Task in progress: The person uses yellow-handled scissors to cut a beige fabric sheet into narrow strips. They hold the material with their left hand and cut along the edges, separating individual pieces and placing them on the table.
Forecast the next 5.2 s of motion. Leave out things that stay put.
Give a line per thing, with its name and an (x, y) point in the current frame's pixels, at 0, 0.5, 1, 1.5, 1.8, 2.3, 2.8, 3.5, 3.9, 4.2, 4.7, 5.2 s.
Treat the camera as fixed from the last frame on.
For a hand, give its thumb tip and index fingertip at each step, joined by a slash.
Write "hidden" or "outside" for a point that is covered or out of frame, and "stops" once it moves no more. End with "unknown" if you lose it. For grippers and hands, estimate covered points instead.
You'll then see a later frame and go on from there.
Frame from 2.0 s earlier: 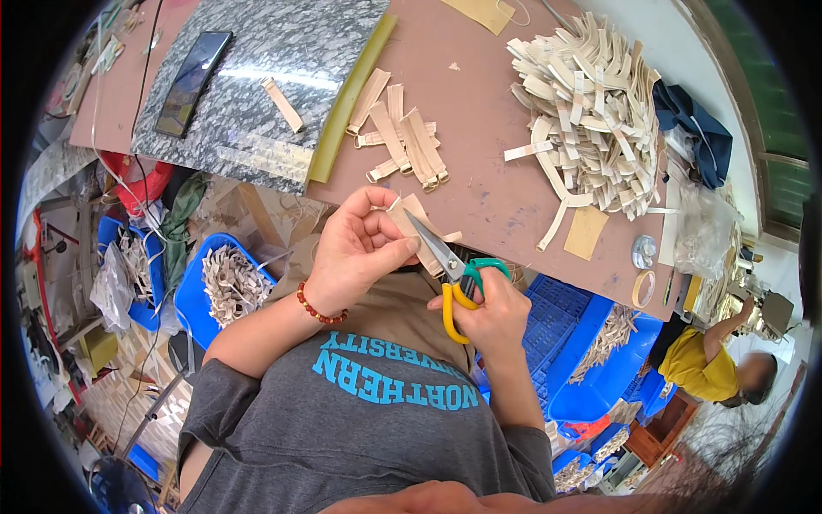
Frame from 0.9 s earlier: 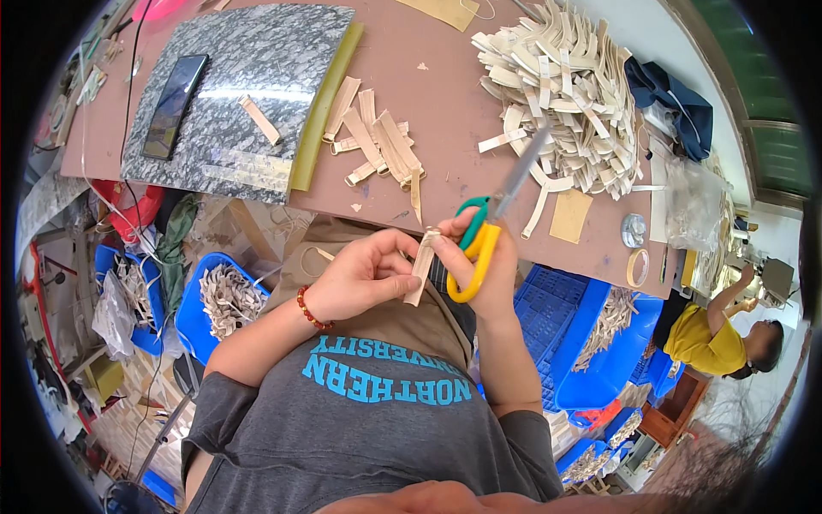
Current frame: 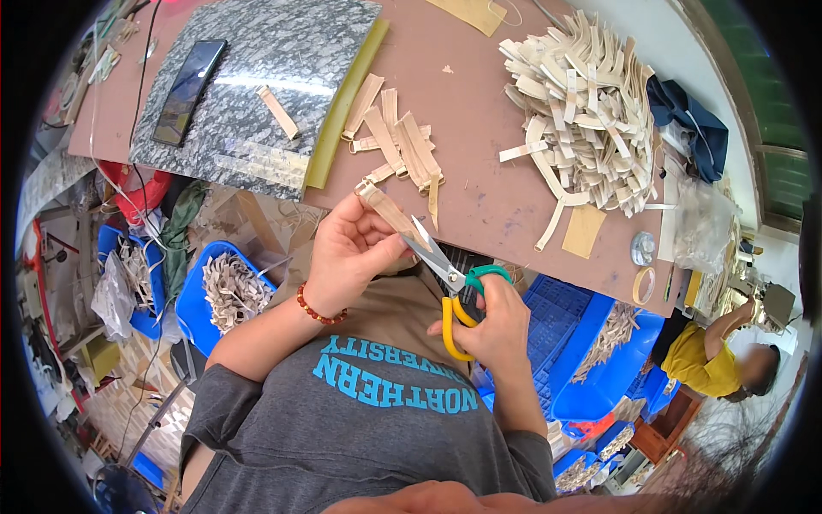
yellow and green handled scissors: (455, 279) (458, 281) (456, 276) (453, 277) (455, 277) (454, 277) (456, 275) (456, 272) (455, 270) (453, 270) (506, 258) (441, 194)
beige fabric strap with metal ring: (392, 215) (391, 217) (403, 232) (414, 247) (416, 252) (413, 253) (416, 256) (416, 255) (415, 253) (414, 254) (348, 200) (269, 114)
left hand: (402, 236)/(399, 206) (402, 237)/(397, 200) (396, 230)/(392, 196) (399, 240)/(394, 210) (402, 243)/(399, 214) (399, 244)/(396, 210) (398, 246)/(399, 224) (395, 244)/(398, 223) (395, 246)/(396, 222) (395, 247)/(395, 224) (323, 189)/(318, 150) (370, 178)/(370, 159)
right hand: (433, 324)/(477, 282) (441, 313)/(481, 290) (436, 309)/(480, 292) (433, 312)/(476, 292) (434, 310)/(479, 285) (435, 303)/(479, 283) (440, 297)/(483, 278) (443, 290)/(483, 274) (439, 291)/(481, 274) (439, 291)/(480, 276) (467, 275)/(498, 272) (439, 224)/(460, 213)

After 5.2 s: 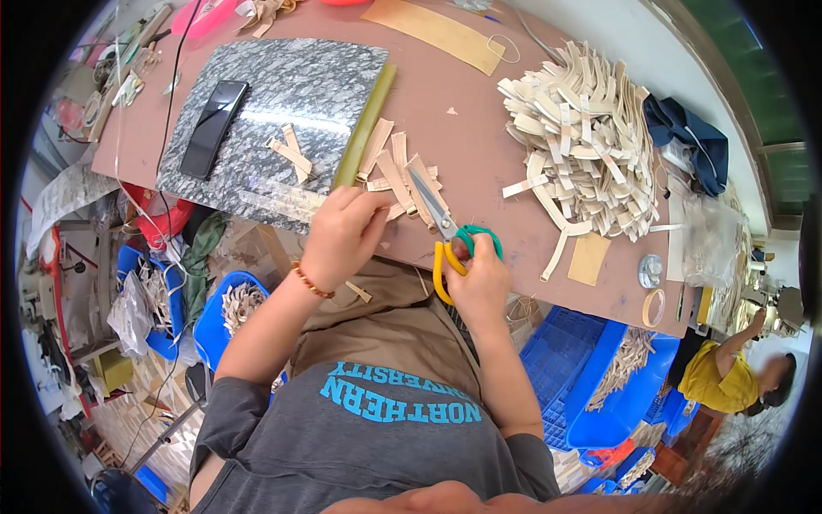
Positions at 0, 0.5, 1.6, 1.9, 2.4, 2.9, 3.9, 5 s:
yellow and green handled scissors: (448, 230) (473, 306) (448, 305) (450, 306) (451, 310) (454, 306) (451, 311) (490, 298)
beige fabric strap with metal ring: (394, 181) hidden (390, 257) (387, 255) (389, 257) (393, 255) (405, 279) (406, 276)
left hand: (381, 216)/(381, 199) (406, 195)/(395, 162) (401, 272)/(399, 238) (400, 273)/(400, 240) (400, 279)/(403, 243) (387, 256)/(387, 230) (396, 284)/(401, 258) (399, 279)/(406, 259)
right hand: (447, 258)/(467, 248) (447, 332)/(474, 321) (431, 344)/(473, 307) (431, 345)/(475, 309) (434, 346)/(475, 316) (440, 332)/(478, 315) (430, 341)/(477, 320) (437, 323)/(469, 310)

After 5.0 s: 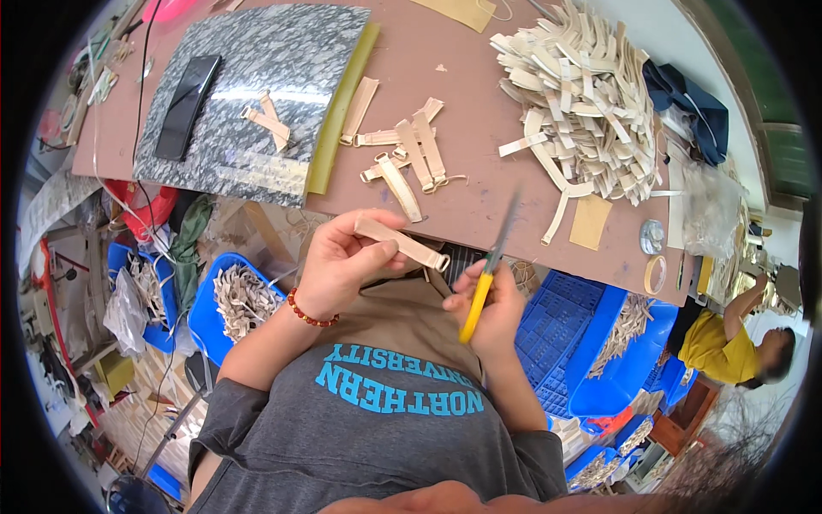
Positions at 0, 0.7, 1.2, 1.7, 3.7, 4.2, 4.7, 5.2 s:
yellow and green handled scissors: (492, 263) (488, 226) (457, 272) (451, 272) (445, 271) (445, 271) stops
beige fabric strap with metal ring: (401, 243) (424, 260) (387, 211) (380, 209) (397, 238) (409, 253) (410, 255) (416, 260)
left hand: (393, 246)/(399, 224) (424, 271)/(431, 269) (397, 232)/(394, 203) (389, 232)/(383, 204) (406, 255)/(402, 215) (385, 237)/(386, 209) (386, 237)/(387, 210) (391, 245)/(391, 212)
right hand: (435, 292)/(470, 277) (438, 254)/(459, 237) (436, 312)/(481, 274) (432, 315)/(478, 274) (426, 304)/(474, 288) (426, 307)/(473, 285) (429, 302)/(476, 284) (438, 296)/(480, 275)

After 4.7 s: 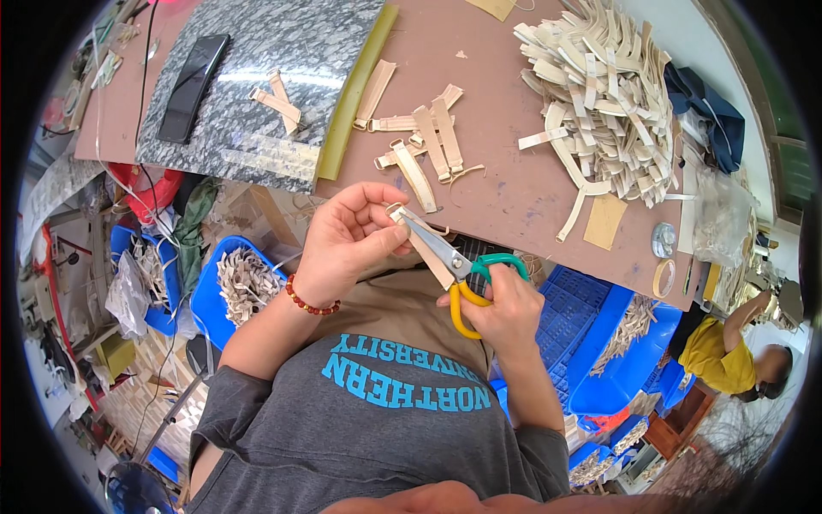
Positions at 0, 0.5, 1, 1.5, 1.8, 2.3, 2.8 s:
yellow and green handled scissors: (460, 267) (464, 266) (461, 261) (462, 257) (461, 254) (558, 223) (541, 212)
beige fabric strap with metal ring: (423, 247) (428, 253) (424, 248) (422, 244) (421, 242) (283, 127) (283, 127)
right hand: (440, 297)/(489, 281) (449, 291)/(493, 272) (447, 286)/(492, 268) (455, 278)/(490, 259) (456, 275)/(487, 260) (526, 237)/(541, 222) (516, 223)/(535, 217)

